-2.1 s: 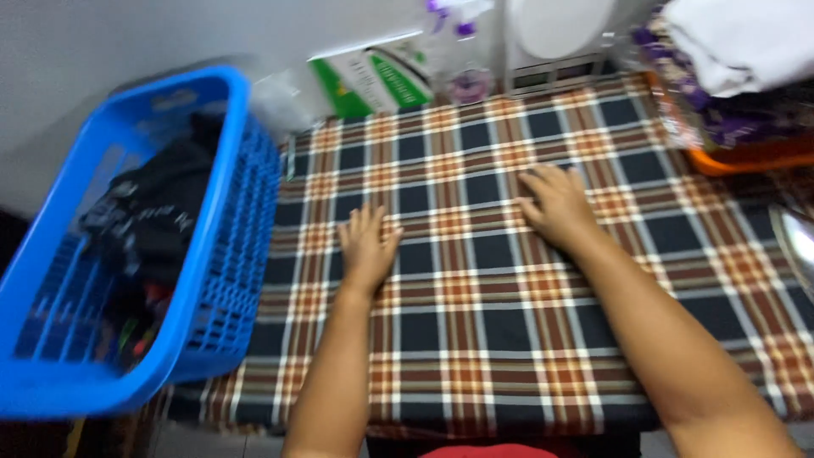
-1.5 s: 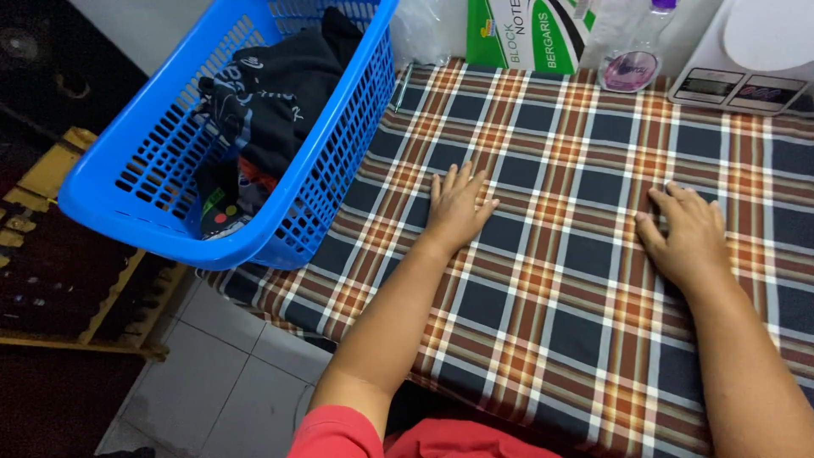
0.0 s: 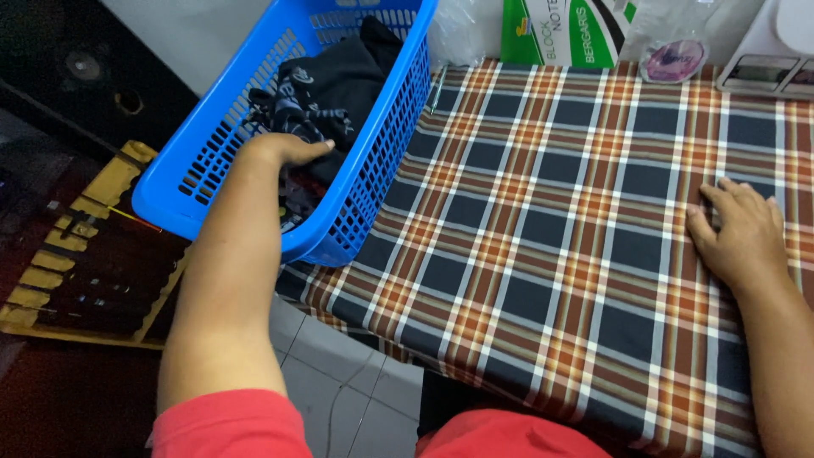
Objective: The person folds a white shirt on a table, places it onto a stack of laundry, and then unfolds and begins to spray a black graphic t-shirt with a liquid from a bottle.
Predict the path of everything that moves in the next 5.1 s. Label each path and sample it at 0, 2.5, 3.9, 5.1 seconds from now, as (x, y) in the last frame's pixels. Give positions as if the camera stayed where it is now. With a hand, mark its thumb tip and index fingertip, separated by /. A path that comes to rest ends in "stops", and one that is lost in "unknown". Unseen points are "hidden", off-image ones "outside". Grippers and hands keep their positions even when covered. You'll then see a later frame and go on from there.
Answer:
black Tayo bus graphic t-shirt: (293, 197) hidden (570, 190) (568, 194)
left hand: (337, 143)/(303, 147) outside (542, 193)/(552, 187) (551, 200)/(553, 196)
right hand: (691, 211)/(704, 188) (698, 215)/(710, 190) outside outside

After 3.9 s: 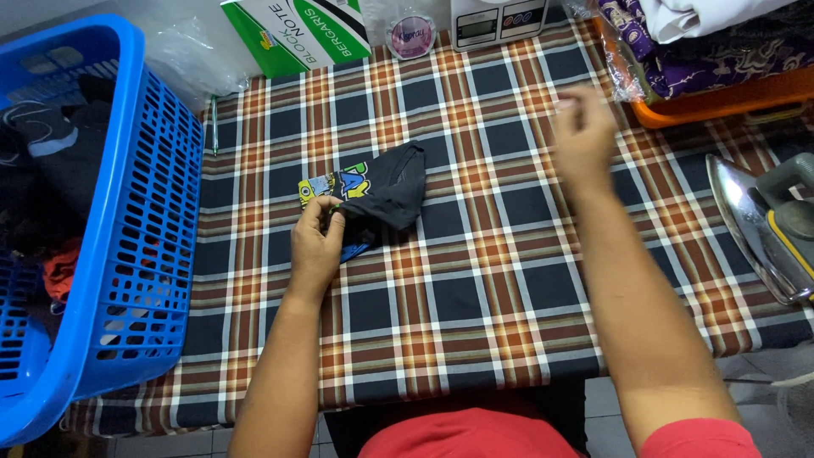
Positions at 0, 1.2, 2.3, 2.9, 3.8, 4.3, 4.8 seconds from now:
black Tayo bus graphic t-shirt: (366, 197) (367, 202) (401, 257) (433, 169) (424, 271) (453, 352) (439, 264)
left hand: (337, 214)/(343, 206) (347, 219)/(348, 213) (418, 185)/(412, 184) (347, 118)/(345, 115) (233, 316)/(217, 307) (126, 412)/(117, 409) (186, 167)/(164, 163)
right hand: (565, 108)/(555, 99) (727, 38)/(724, 28) (424, 220)/(425, 211) (461, 175)/(432, 126) (593, 283)/(605, 200) unknown

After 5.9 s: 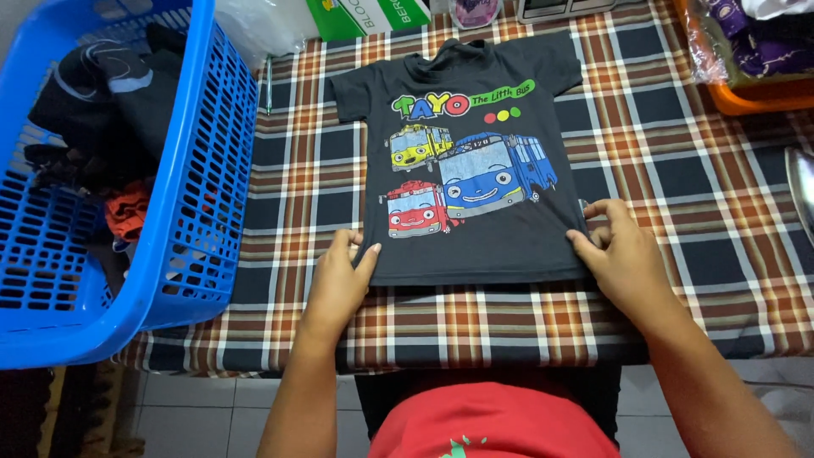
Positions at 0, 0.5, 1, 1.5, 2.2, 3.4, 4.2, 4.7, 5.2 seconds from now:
black Tayo bus graphic t-shirt: (464, 165) (465, 170) (473, 193) (471, 178) (469, 182) (471, 181) (465, 167) stops
left hand: (375, 249)/(365, 246) (353, 162)/(331, 163) (353, 91)/(342, 90) (330, 77)/(324, 78) (334, 84)/(321, 94) (395, 74)/(393, 64) (401, 98)/(369, 76) (397, 99)/(359, 78) (377, 126)/(347, 102)
right hand: (572, 236)/(585, 220) (583, 131)/(597, 138) (561, 53)/(575, 41) (589, 16)/(593, 15) (570, 45)/(583, 54) (496, 62)/(500, 58) (513, 77)/(529, 46) (506, 68)/(538, 40) (555, 80)/(567, 57)

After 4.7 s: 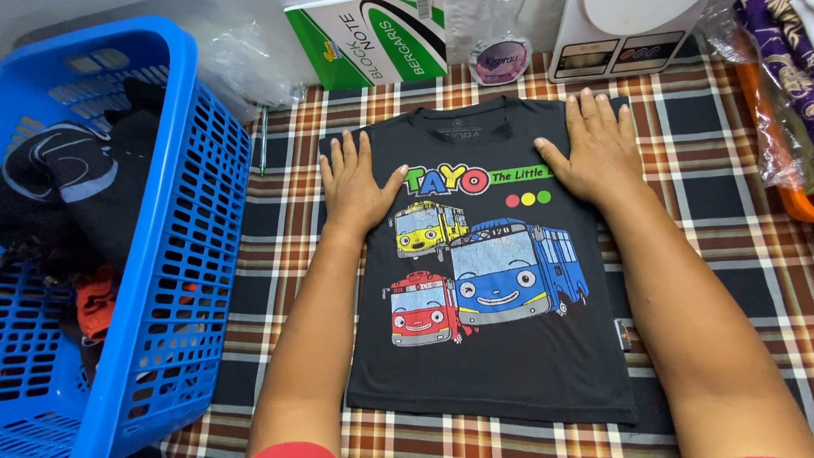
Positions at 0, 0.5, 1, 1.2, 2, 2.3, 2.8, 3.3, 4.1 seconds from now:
left hand: (407, 167)/(364, 137) (383, 203)/(350, 170) (462, 312)/(431, 259) (450, 323)/(413, 268) (484, 315)/(475, 272) (446, 372)/(409, 305) (375, 296)/(351, 288) (354, 304)/(343, 308) (429, 362)/(392, 303)
right hand: (535, 140)/(572, 103) (592, 160)/(607, 130) (481, 320)/(501, 263) (496, 330)/(512, 273) (491, 317)/(491, 273) (504, 388)/(505, 321) (482, 335)/(485, 308) (390, 374)/(369, 335) (511, 371)/(516, 318)

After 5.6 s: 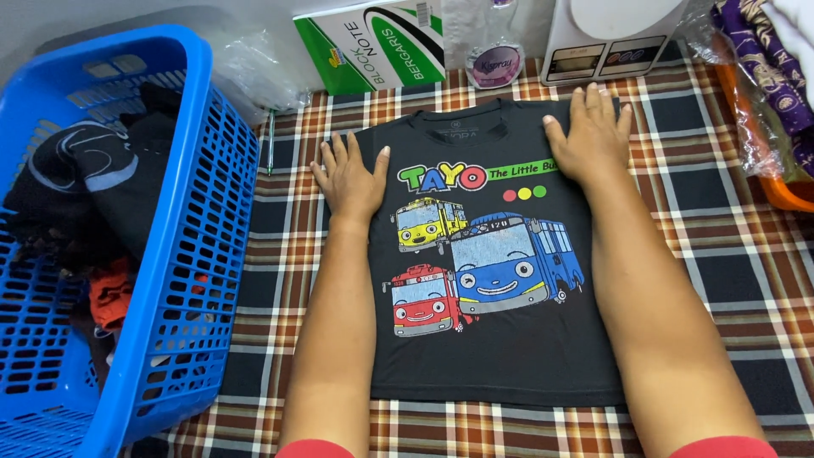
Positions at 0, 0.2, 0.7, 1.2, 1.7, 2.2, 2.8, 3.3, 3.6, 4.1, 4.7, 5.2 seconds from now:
black Tayo bus graphic t-shirt: (483, 249) (483, 249) (483, 249) (478, 255) (480, 263) (482, 270) (487, 274) (486, 267) stops
left hand: (387, 147)/(351, 137) (374, 145)/(339, 132) (367, 300)/(356, 288) (366, 355)/(352, 354) (363, 381)/(354, 372) (347, 334)/(329, 324) (343, 154)/(338, 158) (339, 148)/(321, 158) (330, 153)/(329, 161) (340, 154)/(332, 163) (332, 154)/(325, 158) (325, 157)/(323, 158)
right hand: (546, 120)/(577, 94) (560, 105)/(586, 79) (614, 281)/(641, 297) (610, 348)/(629, 333) (620, 380)/(630, 356) (646, 311)/(660, 309) (605, 120)/(621, 118) (604, 103)/(632, 102) (606, 108)/(621, 117) (624, 95)/(613, 123) (603, 110)/(609, 120) (614, 118)/(623, 116)

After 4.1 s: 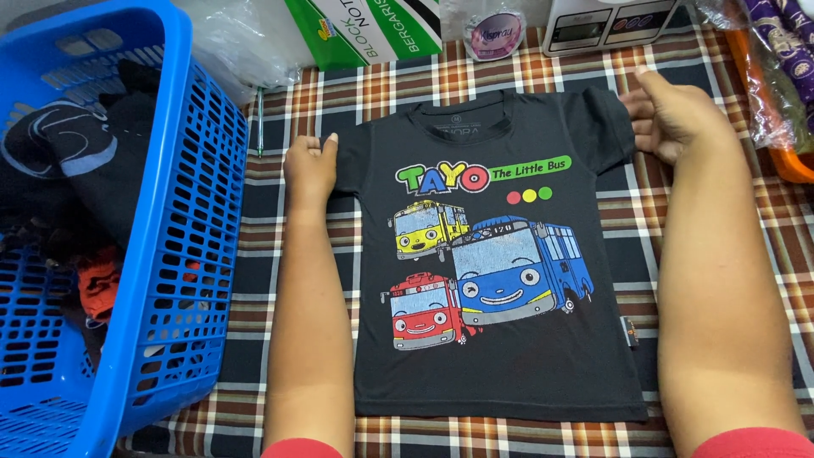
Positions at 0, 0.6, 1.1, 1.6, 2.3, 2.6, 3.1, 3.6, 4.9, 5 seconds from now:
left hand: (334, 136)/(326, 145) (326, 135)/(319, 140) (318, 139)/(317, 139) (331, 147)/(317, 153) (314, 151)/(307, 140) (367, 138)/(360, 112) (403, 153)/(368, 118) (436, 158)/(412, 123) (373, 189)/(339, 160) (381, 203)/(348, 169)
right hand: (636, 68)/(622, 98) (611, 85)/(617, 95) (624, 93)/(633, 91) (624, 93)/(638, 98) (631, 92)/(640, 99) (589, 92)/(598, 89) (539, 118)/(556, 76) (514, 140)/(516, 100) (589, 156)/(602, 119) (590, 167)/(600, 130)

